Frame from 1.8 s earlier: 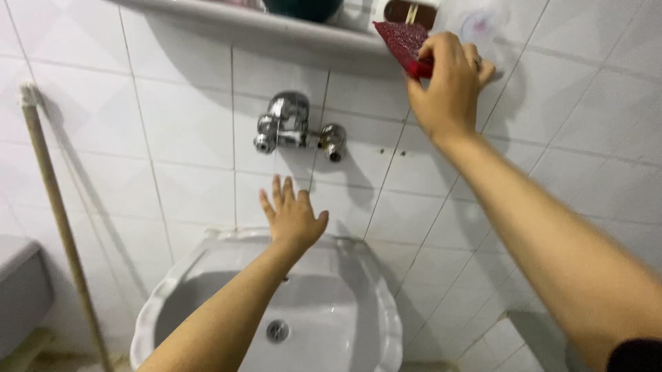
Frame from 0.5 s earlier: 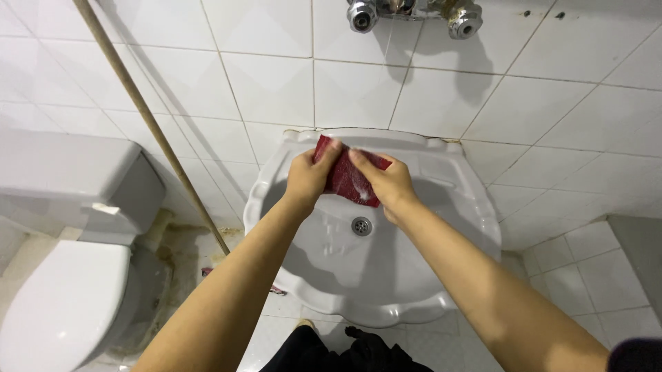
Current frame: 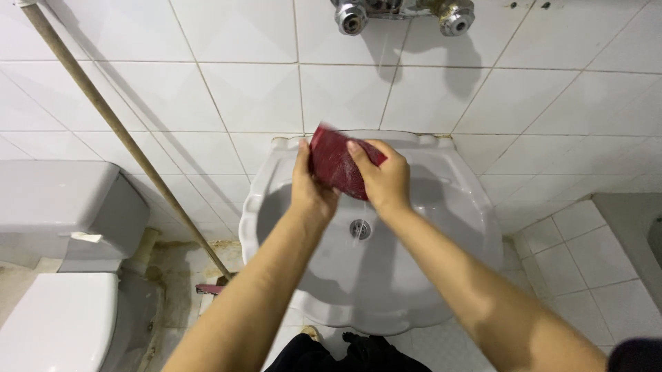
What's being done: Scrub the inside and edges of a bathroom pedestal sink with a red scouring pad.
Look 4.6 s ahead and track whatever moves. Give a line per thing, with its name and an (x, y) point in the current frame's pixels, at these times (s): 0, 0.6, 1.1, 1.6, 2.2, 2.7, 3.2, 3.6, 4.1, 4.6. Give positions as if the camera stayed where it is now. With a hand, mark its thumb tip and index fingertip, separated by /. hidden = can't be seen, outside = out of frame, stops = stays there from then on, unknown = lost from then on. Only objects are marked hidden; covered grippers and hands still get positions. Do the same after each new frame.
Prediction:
red scouring pad: (339, 162) (322, 172) (320, 168) (321, 171) (357, 200) (357, 224) (356, 242) (356, 258) (365, 262) (372, 265)
left hand: (298, 142)/(325, 142) (310, 144)/(327, 151) (314, 135)/(337, 140) (317, 143)/(329, 149) (360, 173)/(358, 189) (353, 191)/(336, 206) (342, 212)/(351, 217) (330, 231)/(342, 246) (348, 240)/(346, 250) (350, 232)/(353, 246)
right hand: (350, 145)/(356, 146) (398, 146)/(372, 162) (382, 165)/(364, 175) (380, 166)/(363, 177) (364, 176)/(371, 185) (360, 175)/(360, 198) (353, 213)/(349, 216) (345, 226)/(354, 242) (359, 234)/(361, 247) (367, 232)/(368, 260)

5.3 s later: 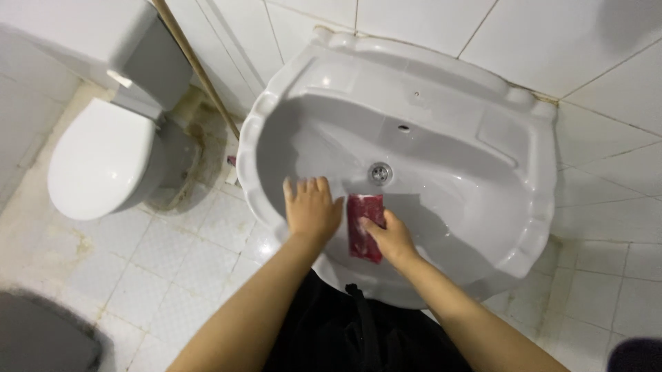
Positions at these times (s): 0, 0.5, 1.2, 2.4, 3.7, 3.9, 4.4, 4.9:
red scouring pad: (364, 226) (344, 238) (367, 210) (354, 224) (347, 226) (398, 208) (336, 211) (334, 230)
left hand: (341, 194)/(321, 179) (295, 209)/(277, 184) (295, 211)/(288, 187) (287, 210)/(288, 190) (288, 212)/(294, 207) stops
right hand: (362, 220)/(368, 220) (344, 251)/(347, 229) (370, 227)/(351, 208) (341, 240)/(352, 216) (352, 239)/(347, 227) (390, 233)/(393, 207) (321, 234)/(336, 206) (336, 251)/(338, 231)

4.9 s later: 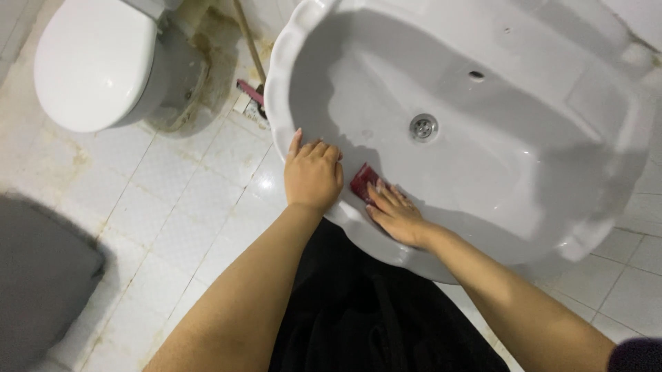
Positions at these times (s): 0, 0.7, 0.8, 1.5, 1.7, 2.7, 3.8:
red scouring pad: (368, 185) (403, 215) (421, 216) (611, 28) (604, 75) (559, 115) (469, 148)
left hand: (335, 161)/(337, 156) (345, 190)/(339, 174) (358, 202)/(343, 177) outside outside (559, 58)/(539, 75) (405, 155)/(381, 129)
right hand: (370, 208)/(371, 186) (411, 211)/(413, 212) (423, 199)/(427, 204) outside outside/(643, 45) (624, 74)/(581, 80) (474, 165)/(472, 171)

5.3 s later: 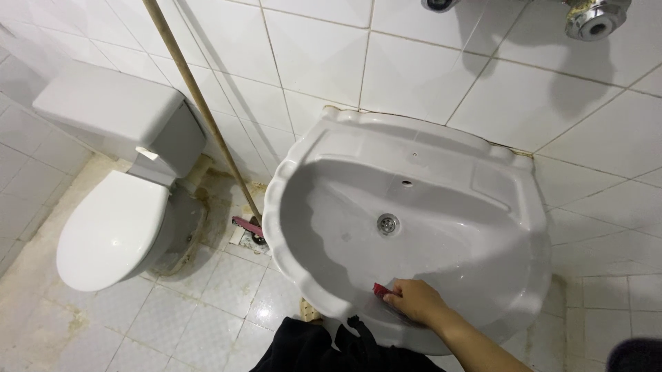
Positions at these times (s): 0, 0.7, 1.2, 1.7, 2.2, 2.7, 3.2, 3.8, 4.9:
red scouring pad: (384, 292) (419, 289) (381, 279) (477, 266) (376, 277) (385, 268) (353, 271) (336, 270) (307, 165)
right hand: (384, 299)/(396, 301) (418, 319)/(418, 304) (395, 303)/(385, 287) (463, 289)/(464, 265) (395, 300)/(385, 284) (419, 298)/(392, 275) (417, 289)/(412, 272) (415, 297)/(406, 271) (426, 298)/(419, 285)

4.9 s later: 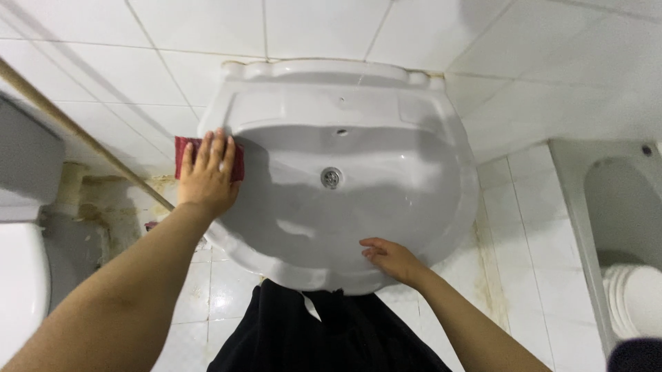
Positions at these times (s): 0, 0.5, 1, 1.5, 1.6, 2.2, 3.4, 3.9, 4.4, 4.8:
red scouring pad: (208, 160) (230, 172) (265, 252) (322, 266) (324, 267) (379, 241) (331, 224) (304, 233) (289, 198) (320, 209)
left hand: (239, 181)/(231, 137) (241, 189)/(249, 154) (274, 265)/(274, 254) (332, 281)/(324, 268) (330, 279)/(327, 264) (311, 264)/(296, 262) (275, 250)/(228, 239) (275, 252)/(225, 243) (276, 254)/(223, 251) (272, 254)/(221, 250)
right hand: (370, 255)/(361, 245) (365, 275)/(355, 261) (349, 277)/(349, 269) (325, 258)/(324, 256) (328, 264)/(325, 259) (388, 259)/(393, 246) (330, 254)/(319, 230) (317, 258)/(292, 240) (307, 225)/(281, 203) (330, 233)/(311, 212)

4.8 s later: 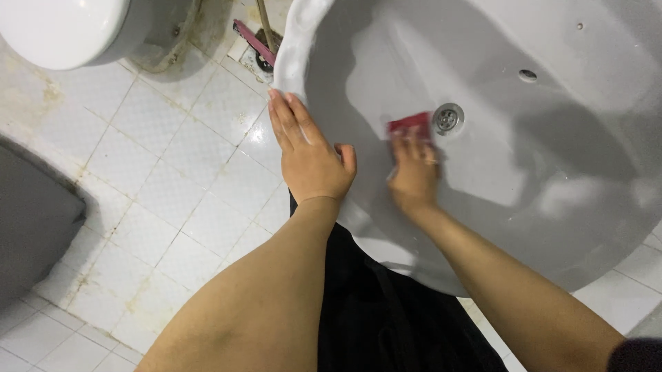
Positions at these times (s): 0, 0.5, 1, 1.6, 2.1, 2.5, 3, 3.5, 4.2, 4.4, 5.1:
red scouring pad: (411, 134) (368, 86) (387, 75) (378, 45) (348, 62) (406, 67) (383, 65) (395, 117) (445, 108) (457, 153) (448, 105)
right hand: (400, 169)/(397, 130) (363, 127)/(356, 91) (373, 115)/(374, 76) (366, 87)/(362, 51) (340, 100)/(334, 65) (383, 96)/(389, 62) (374, 110)/(369, 72) (380, 157)/(380, 118) (434, 146)/(430, 114) (436, 183)/(440, 151) (438, 146)/(433, 117)

